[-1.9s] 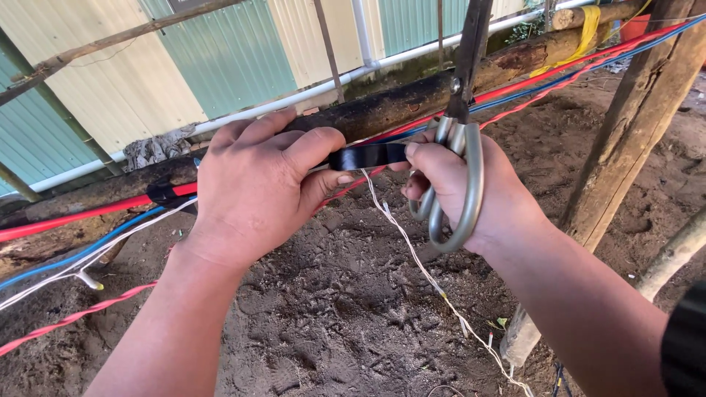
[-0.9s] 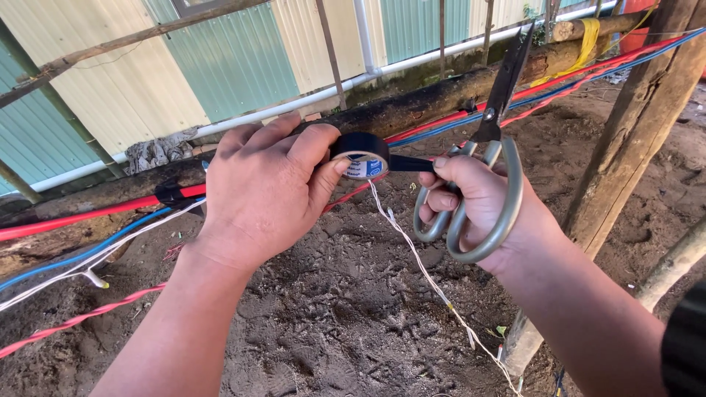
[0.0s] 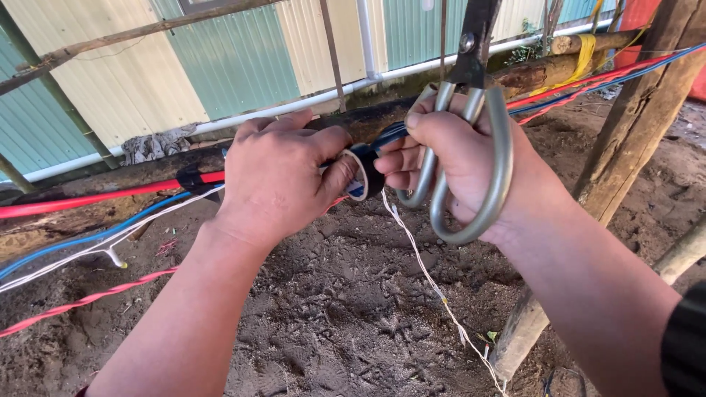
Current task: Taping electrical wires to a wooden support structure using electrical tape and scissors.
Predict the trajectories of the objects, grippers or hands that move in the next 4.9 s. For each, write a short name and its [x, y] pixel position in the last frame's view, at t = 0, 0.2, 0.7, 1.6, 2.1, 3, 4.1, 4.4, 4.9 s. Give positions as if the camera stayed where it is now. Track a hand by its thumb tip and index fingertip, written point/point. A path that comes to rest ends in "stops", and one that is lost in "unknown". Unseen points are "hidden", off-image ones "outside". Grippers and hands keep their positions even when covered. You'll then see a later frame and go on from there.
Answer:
large metal scissors: [467, 86] [484, 91] [523, 141] [569, 186] [590, 194] [595, 165] [562, 137] [553, 172] [575, 198]
black electrical tape roll: [362, 172] [360, 164] [359, 163] [360, 163] [362, 161] [360, 170] [350, 166] stops
white string light wire: [386, 201] [382, 191] [380, 193] [380, 192] [380, 192] [381, 198] [376, 186] stops
left hand: [349, 159]/[341, 147] [349, 151]/[330, 156] [347, 146]/[323, 161] [345, 147]/[321, 167] [346, 144]/[321, 168] [345, 156]/[354, 135] [333, 144]/[353, 138] [327, 149]/[348, 135] [326, 145]/[342, 133]
right hand: [407, 116]/[403, 124] [418, 121]/[419, 126] [443, 152]/[452, 165] [480, 192]/[495, 204] [503, 197]/[514, 205] [517, 177]/[524, 193] [481, 161]/[482, 168] [479, 180]/[480, 185] [501, 206]/[513, 210]

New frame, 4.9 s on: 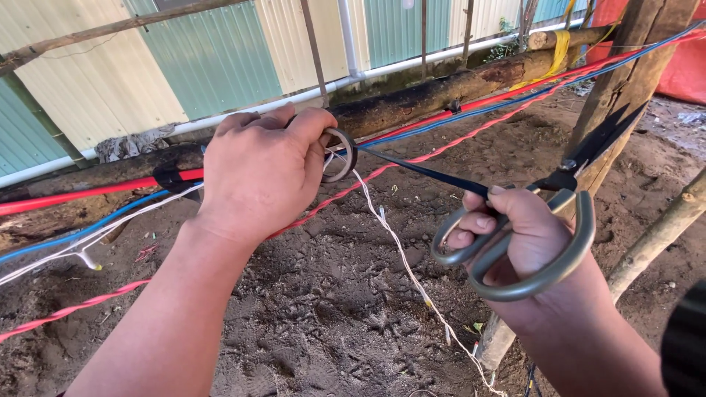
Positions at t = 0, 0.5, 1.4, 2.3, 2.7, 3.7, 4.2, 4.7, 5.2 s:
large metal scissors: [555, 184] [593, 172] [433, 83] [431, 166] [389, 224] [350, 184] [339, 167] [338, 163] [346, 166]
black electrical tape roll: [335, 154] [338, 154] [390, 235] [335, 227] [335, 222] [324, 180] [313, 165] stops
white string light wire: [361, 180] [360, 182] [362, 179] [343, 156] [320, 140] stops
twisted red wire: [342, 193] [342, 193] [342, 193] [342, 193] [342, 193] [294, 175] [282, 166] stops
left hand: [310, 137]/[325, 125] [316, 134]/[323, 124] [348, 151]/[325, 150] [331, 126]/[310, 143] [330, 116]/[322, 133] [322, 96]/[292, 116] [304, 99]/[271, 111] [290, 101]/[293, 89] [309, 111]/[303, 113]
right hand: [484, 195]/[496, 198] [515, 180]/[495, 201] [380, 121]/[387, 122] [380, 179]/[378, 192] [344, 243]/[360, 228] [310, 184]/[324, 178] [297, 169]/[321, 169] [294, 167]/[315, 165] [306, 177]/[312, 169]

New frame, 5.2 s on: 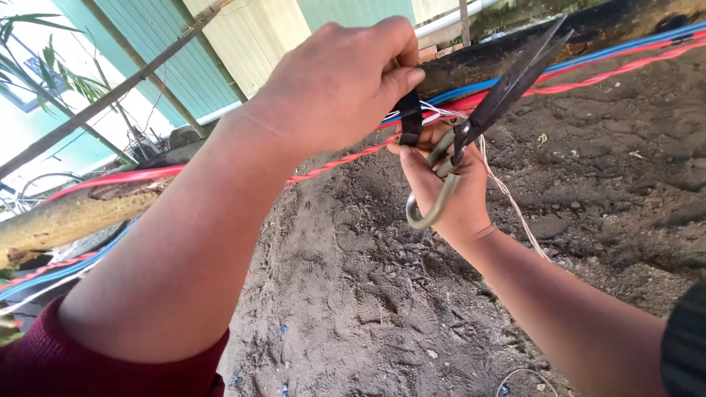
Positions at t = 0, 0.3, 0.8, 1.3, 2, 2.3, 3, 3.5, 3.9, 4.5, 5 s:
large metal scissors: [458, 141] [467, 146] [496, 151] [562, 252] [515, 170] [511, 148] [517, 279] [536, 179] [512, 149] [488, 128] [497, 92]
black electrical tape roll: [411, 140] [416, 164] [421, 182] [408, 178] [406, 184] [402, 182] [427, 250] [393, 277] [375, 241] [384, 211] [397, 194]
twisted red wire: [370, 150] [392, 147] [378, 165] [380, 169] [373, 171] [368, 167] [400, 202] [400, 202] [387, 186] [379, 191] [359, 183]
left hand: [409, 69]/[403, 72] [413, 182]/[388, 219] [418, 168]/[422, 163] [411, 182]/[418, 181] [408, 185]/[409, 188] [402, 183]/[403, 185] [428, 267]/[429, 262] [400, 278]/[397, 250] [366, 206]/[386, 211] [372, 165]/[387, 177] [404, 157]/[403, 149]
right hand: [403, 152]/[412, 143] [409, 179]/[425, 162] [427, 196]/[429, 167] [537, 273]/[548, 256] [512, 208]/[545, 185] [521, 204]/[548, 178] [497, 283]/[496, 261] [457, 169]/[483, 188] [443, 152]/[471, 165] [424, 149]/[441, 147] [423, 124]/[452, 118]

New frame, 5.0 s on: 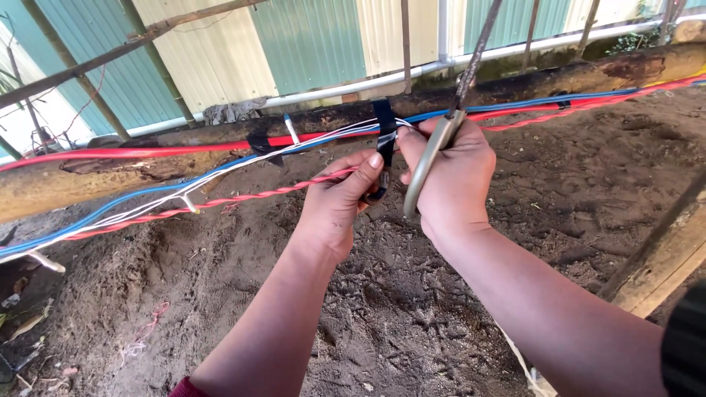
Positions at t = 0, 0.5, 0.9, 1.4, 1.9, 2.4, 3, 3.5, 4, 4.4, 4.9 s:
large metal scissors: [456, 114] [456, 114] [457, 110] [454, 108] [465, 127] [454, 138] [442, 134] [445, 136] [436, 135] [426, 137] [423, 143]
black electrical tape roll: [375, 187] [381, 180] [382, 181] [384, 184] [383, 177] [382, 185] [380, 183] [373, 179] [374, 178] [368, 179] [341, 201]
twisted red wire: [353, 169] [358, 169] [358, 172] [358, 175] [358, 167] [356, 171] [356, 172] [349, 165] [344, 156] [340, 158] [345, 154]
left hand: [386, 156]/[381, 154] [389, 155]/[384, 150] [391, 160]/[387, 155] [389, 161]/[389, 157] [387, 150]/[385, 149] [383, 160]/[387, 154] [389, 161]/[391, 153] [384, 151]/[382, 143] [372, 143]/[372, 153] [369, 144]/[371, 157] [358, 169]/[355, 183]
right hand: [402, 131]/[422, 130] [403, 134]/[422, 132] [403, 137]/[418, 131] [404, 144]/[422, 132] [417, 160]/[430, 147] [398, 163]/[425, 157] [395, 155]/[410, 148] [404, 156]/[417, 150] [393, 160]/[410, 154] [392, 151]/[405, 151] [388, 140]/[401, 148]

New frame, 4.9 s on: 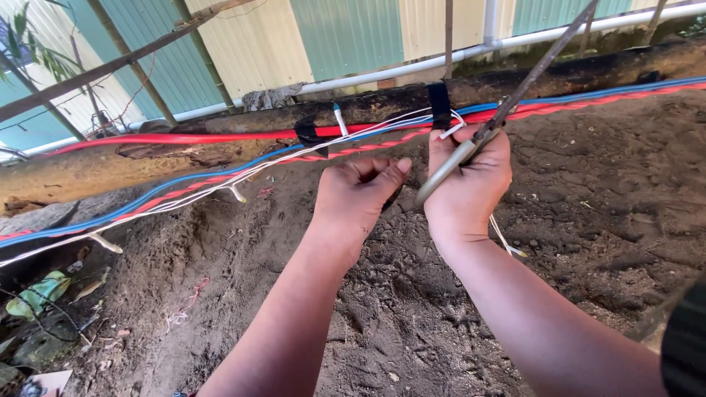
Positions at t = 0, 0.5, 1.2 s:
large metal scissors: [485, 132] [496, 125] [507, 134]
black electrical tape roll: [389, 193] [361, 237] [348, 272]
twisted red wire: [397, 142] [394, 144] [381, 144]
left hand: [409, 159]/[405, 174] [376, 205]/[377, 225] [357, 238]/[363, 252]
right hand: [444, 128]/[459, 137] [426, 136]/[450, 138] [418, 140]/[449, 137]

